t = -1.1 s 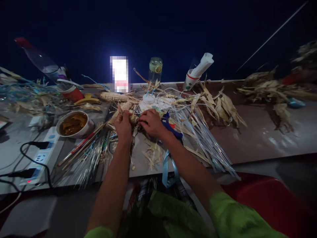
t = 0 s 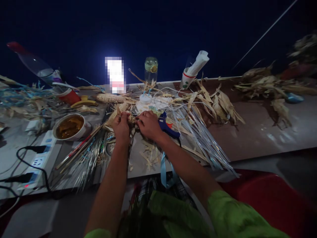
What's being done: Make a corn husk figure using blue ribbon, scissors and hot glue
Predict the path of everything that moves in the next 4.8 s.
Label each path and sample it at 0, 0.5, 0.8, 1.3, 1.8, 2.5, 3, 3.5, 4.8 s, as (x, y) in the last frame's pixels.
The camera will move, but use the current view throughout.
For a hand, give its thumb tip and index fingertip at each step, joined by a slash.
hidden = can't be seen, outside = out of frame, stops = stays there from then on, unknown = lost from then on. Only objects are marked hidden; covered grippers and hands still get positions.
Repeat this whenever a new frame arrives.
small corn husk piece: (132, 119) (140, 115) (143, 113) stops
left hand: (126, 111)/(129, 114) (135, 113)/(136, 115) (144, 119)/(141, 120) (131, 111)/(139, 113) (141, 117)/(136, 115) (142, 118)/(136, 116) (139, 116)/(135, 114) (141, 117)/(137, 116) (142, 118)/(139, 117)
right hand: (137, 121)/(137, 119) (145, 113)/(145, 116) (148, 108)/(148, 113) (148, 109)/(150, 114) (145, 110)/(147, 114) (147, 109)/(149, 113) (146, 110)/(149, 114) stops

